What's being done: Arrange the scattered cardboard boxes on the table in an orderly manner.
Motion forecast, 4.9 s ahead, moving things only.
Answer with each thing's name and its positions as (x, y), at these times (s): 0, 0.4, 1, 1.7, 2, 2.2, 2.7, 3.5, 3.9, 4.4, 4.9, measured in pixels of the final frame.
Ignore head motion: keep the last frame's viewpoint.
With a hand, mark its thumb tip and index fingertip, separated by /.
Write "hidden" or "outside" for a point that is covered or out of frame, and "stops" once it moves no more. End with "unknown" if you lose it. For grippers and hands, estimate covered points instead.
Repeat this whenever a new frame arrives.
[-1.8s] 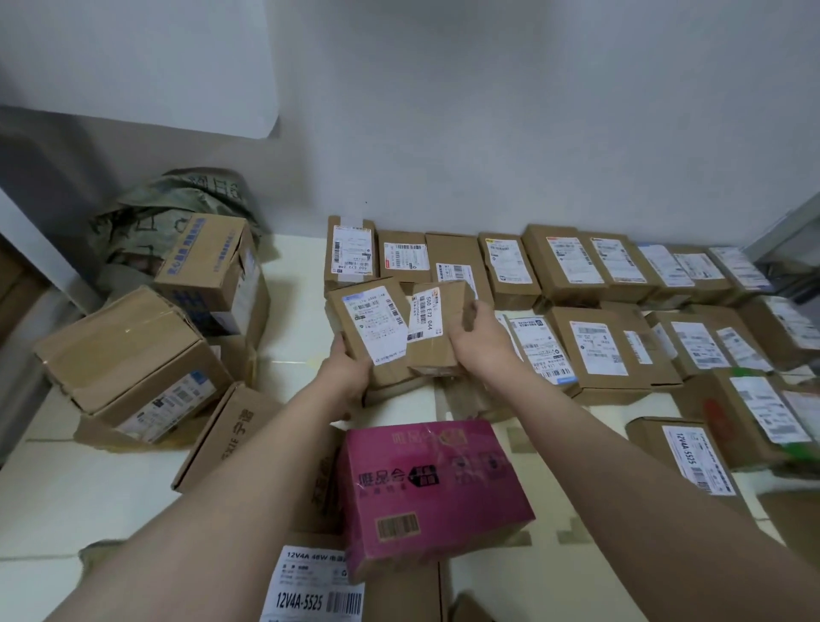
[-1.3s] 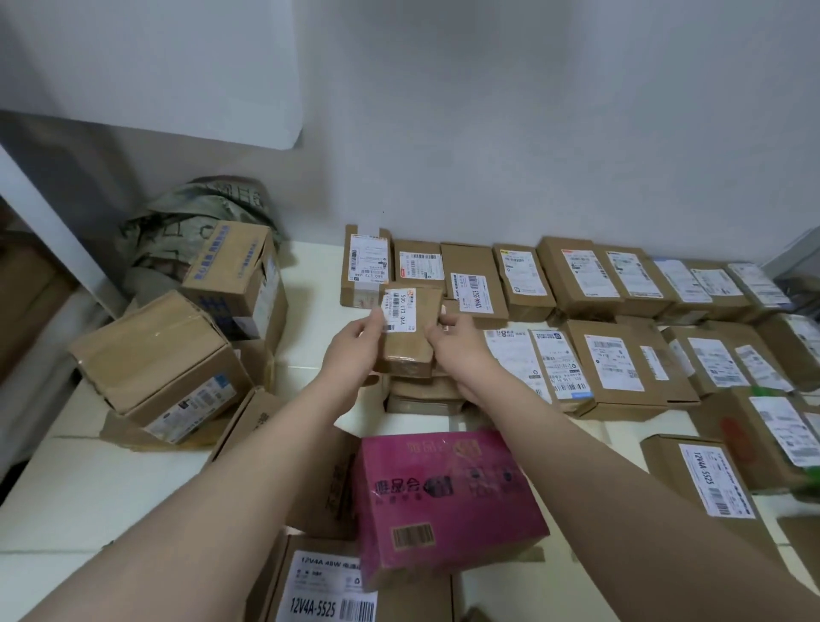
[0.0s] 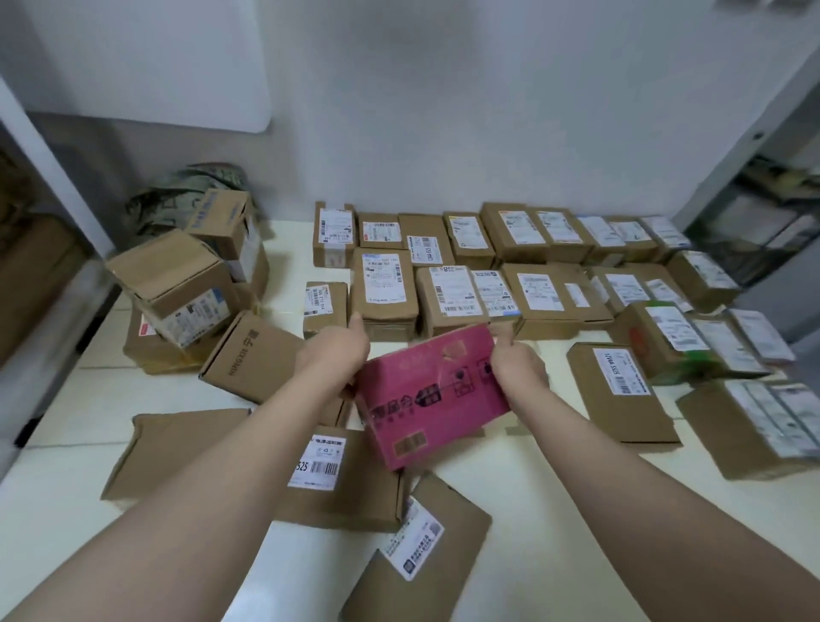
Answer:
pink cardboard box: (432, 392) (513, 394) (534, 405) (561, 390) (574, 376) (585, 375) stops
flat brown box labeled 12V4A-5525: (331, 477) (331, 477) (331, 477) (331, 477) (331, 477) (331, 477) (351, 465) (512, 416) (522, 413) (533, 408) (533, 408)
thin flat brown box with small label: (418, 554) (418, 554) (418, 554) (418, 554) (418, 554) (418, 554) (418, 554) (409, 566) (459, 451) (459, 451) (446, 412)
flat brown box with black printed logo: (266, 363) (266, 363) (266, 363) (266, 363) (266, 363) (266, 363) (266, 363) (266, 363) (266, 363) (294, 364) (368, 376)
left hand: (355, 310)/(348, 360) (457, 371)/(441, 388) (516, 380)/(503, 367) (584, 419)/(599, 400) (539, 415)/(510, 382) (429, 412)/(384, 388) (373, 485)/(332, 493) (469, 568)/(425, 470) (465, 445)/(403, 399) (314, 378)/(266, 395) (311, 387)/(343, 368)
right hand: (511, 322)/(499, 362) (616, 369)/(590, 390) (581, 446)/(597, 418) (572, 430)/(611, 385) (571, 406)/(613, 368) (497, 413)/(499, 387) (418, 444)/(439, 416) (551, 475)/(549, 468) (567, 449)/(567, 444) (422, 430)/(423, 419) (425, 350)/(394, 377)

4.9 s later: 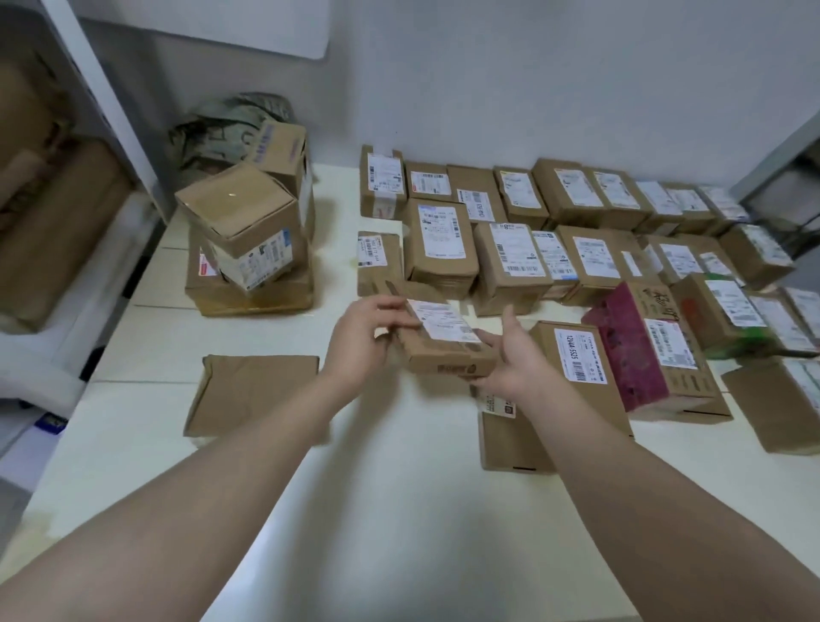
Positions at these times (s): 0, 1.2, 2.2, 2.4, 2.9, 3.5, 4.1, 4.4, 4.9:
flat brown box with black printed logo: (436, 331) (433, 379) stops
taped brown box with long white label: (251, 396) (325, 335) (375, 374) stops
brown box with blue-marked white label: (242, 223) (242, 223) (245, 222) (252, 229) (277, 367) (271, 381) stops
brown box with blue printed characters: (282, 163) (282, 163) (282, 163) (282, 163) (282, 163) (282, 163) (326, 182) (305, 239) (301, 247)
brown box with red-cornered white label: (250, 285) (250, 285) (250, 285) (250, 285) (250, 285) (250, 285) (221, 257) (195, 262) (203, 263)
left hand: (381, 338)/(416, 321) (231, 309)/(289, 333) (266, 247)/(152, 208) (246, 207)/(191, 150) (249, 330)/(251, 336) (254, 196)/(244, 152) (272, 286)/(234, 211) (246, 267)/(171, 233) (220, 277)/(164, 240)
right hand: (496, 308)/(459, 333) (393, 290)/(376, 327) (351, 231)/(351, 243) (279, 181)/(316, 183) (265, 311)/(284, 315) (266, 148)/(317, 142) (327, 205)/(376, 175) (336, 271)/(321, 239) (332, 289)/(328, 273)

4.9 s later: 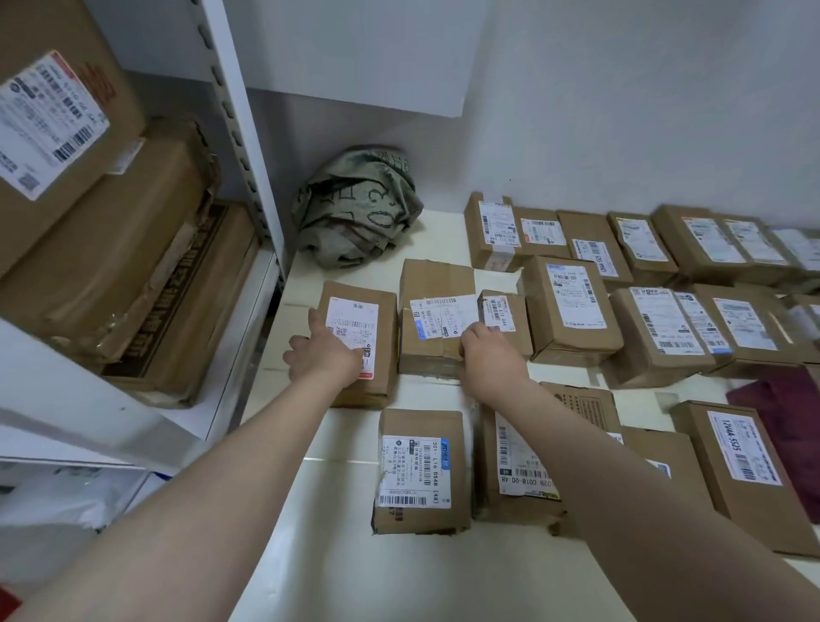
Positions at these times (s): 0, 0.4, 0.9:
brown box with blue printed characters: (438, 317) (448, 333) (451, 338)
left hand: (359, 349)/(305, 309) (350, 361)/(306, 328) (403, 363)/(370, 327)
right hand: (471, 364)/(463, 344) (478, 376)/(471, 361) (496, 409)/(494, 386)

